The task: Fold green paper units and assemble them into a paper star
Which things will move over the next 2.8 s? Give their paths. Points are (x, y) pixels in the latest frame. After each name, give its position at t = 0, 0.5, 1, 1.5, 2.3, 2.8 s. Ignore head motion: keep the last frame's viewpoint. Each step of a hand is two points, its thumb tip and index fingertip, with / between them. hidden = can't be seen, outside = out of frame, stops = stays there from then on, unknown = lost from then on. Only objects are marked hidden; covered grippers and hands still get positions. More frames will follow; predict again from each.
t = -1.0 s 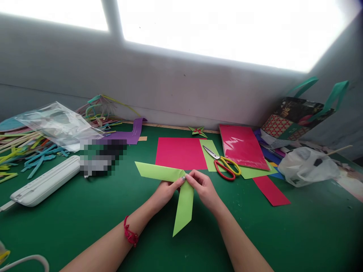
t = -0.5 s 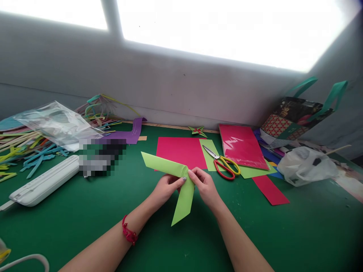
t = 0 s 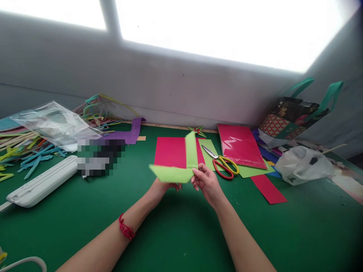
folded green V-shaped paper unit: (189, 172) (184, 174) (181, 172) (182, 174) (187, 172) (186, 173)
right hand: (194, 169)/(195, 172) (188, 173)/(190, 175) (184, 175)/(184, 178) (186, 173)/(185, 172) (191, 173)/(189, 177) (189, 174)/(190, 178)

